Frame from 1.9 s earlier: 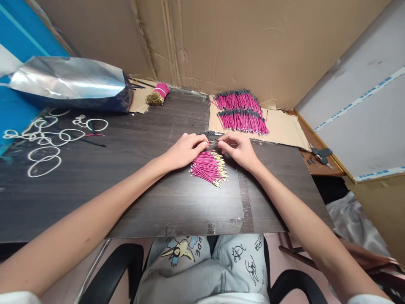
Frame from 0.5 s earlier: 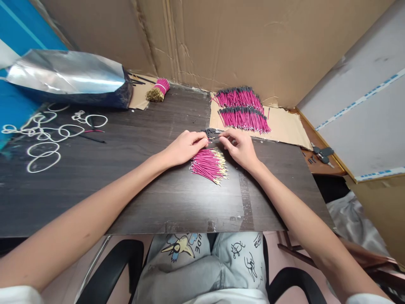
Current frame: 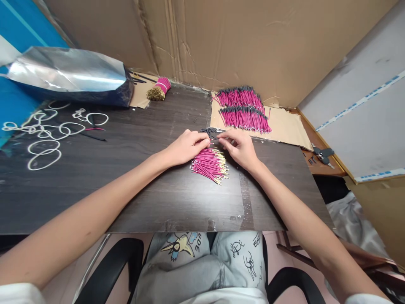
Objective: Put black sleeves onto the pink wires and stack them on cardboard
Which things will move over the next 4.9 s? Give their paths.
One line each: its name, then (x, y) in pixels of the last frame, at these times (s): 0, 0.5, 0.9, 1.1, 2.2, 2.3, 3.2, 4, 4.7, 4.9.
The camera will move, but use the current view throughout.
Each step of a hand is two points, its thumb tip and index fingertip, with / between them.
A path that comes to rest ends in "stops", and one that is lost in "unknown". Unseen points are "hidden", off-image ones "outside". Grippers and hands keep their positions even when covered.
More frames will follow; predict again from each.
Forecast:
small bunch of pink wires: (211, 140) (211, 141) (212, 141) (212, 140) (213, 141) (213, 141) (213, 142) (213, 142) (214, 134) (217, 135)
few short black sleeves: (217, 138) (217, 140) (217, 138) (219, 139) (219, 139) (220, 139) (218, 141) (217, 142) (223, 132) (226, 130)

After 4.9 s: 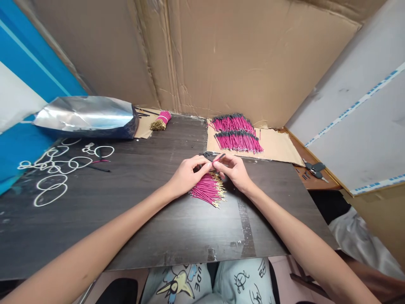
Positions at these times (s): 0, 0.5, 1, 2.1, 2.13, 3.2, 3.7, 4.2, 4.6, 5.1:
small bunch of pink wires: (215, 160) (213, 172) (211, 166) (208, 161) (208, 160) (207, 159) (210, 160) (213, 158) (259, 139) (255, 143)
few short black sleeves: (222, 156) (213, 159) (210, 158) (204, 156) (203, 156) (201, 153) (203, 154) (207, 153) (258, 130) (254, 134)
left hand: (212, 166)/(211, 175) (210, 164)/(214, 153) (211, 162)/(212, 154) (205, 156)/(202, 158) (204, 155)/(201, 157) (200, 154)/(201, 149) (205, 158)/(201, 151) (202, 154)/(198, 144) (197, 151)/(197, 144) (199, 157)/(203, 155)
right hand: (213, 165)/(214, 166) (210, 170)/(216, 171) (211, 168)/(216, 171) (212, 167)/(212, 168) (213, 166)/(212, 168) (213, 163)/(213, 168) (213, 163)/(214, 169) (216, 160)/(216, 166) (264, 139)/(261, 144) (258, 143)/(256, 146)

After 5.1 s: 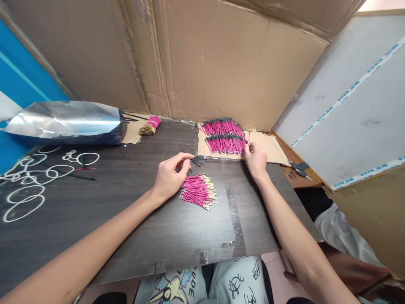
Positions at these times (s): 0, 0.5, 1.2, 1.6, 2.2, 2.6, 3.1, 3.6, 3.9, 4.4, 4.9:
small bunch of pink wires: hidden hidden hidden (192, 178) (196, 177) (200, 174) (203, 170) (206, 174) (206, 175) (193, 169) (194, 169)
left hand: (190, 161)/(194, 160) (192, 165)/(197, 166) (199, 179)/(197, 180) (200, 176)/(197, 181) (200, 175)/(198, 180) (200, 173)/(198, 179) (200, 171)/(199, 175) (203, 173)/(203, 177) (205, 175)/(206, 179) (198, 168)/(200, 171) (198, 168)/(200, 170)
right hand: (248, 145)/(246, 149) (246, 146)/(244, 147) (204, 169)/(196, 167) (202, 171)/(199, 173) (210, 169)/(210, 167) (212, 167)/(210, 168) (213, 164)/(210, 166) (214, 163)/(211, 165) (213, 164)/(209, 165) (208, 168)/(204, 167) (208, 168)/(204, 167)

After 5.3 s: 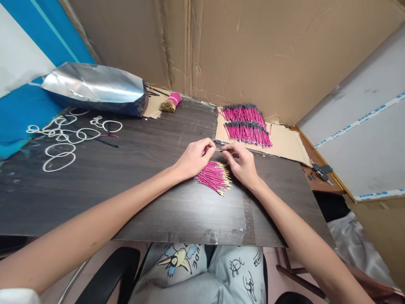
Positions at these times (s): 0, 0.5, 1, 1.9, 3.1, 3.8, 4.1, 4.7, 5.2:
small bunch of pink wires: (211, 149) (212, 150) (212, 152) (217, 151) stops
left hand: (214, 148)/(216, 153) (215, 150)/(215, 154) (213, 151)/(218, 154) (217, 153)/(218, 151) stops

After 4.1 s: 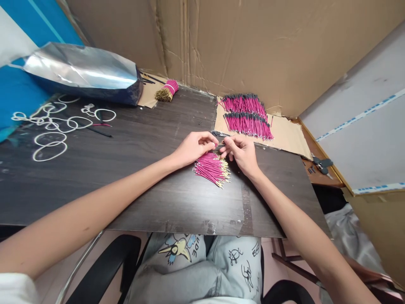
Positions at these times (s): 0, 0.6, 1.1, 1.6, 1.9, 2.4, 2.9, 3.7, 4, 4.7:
few short black sleeves: (222, 143) (222, 142) (222, 143) (223, 142) (222, 141) (222, 143) (221, 143) (221, 146) (220, 142) (222, 134)
left hand: (217, 146)/(218, 146) (217, 146)/(218, 146) (217, 146)/(218, 145) (216, 146)/(218, 145) (217, 146)/(218, 146) (216, 146)/(217, 143) (219, 146)/(220, 142) (222, 148)/(222, 144) (221, 145)/(220, 138) (222, 141)/(219, 132)
right hand: (224, 137)/(224, 145) (224, 138)/(222, 145) (224, 139)/(222, 147) (224, 139)/(222, 145) (224, 139)/(221, 144) (226, 140)/(221, 136) (225, 141)/(221, 143) (223, 144)/(220, 144) (226, 139)/(222, 143) (211, 152)/(214, 158)

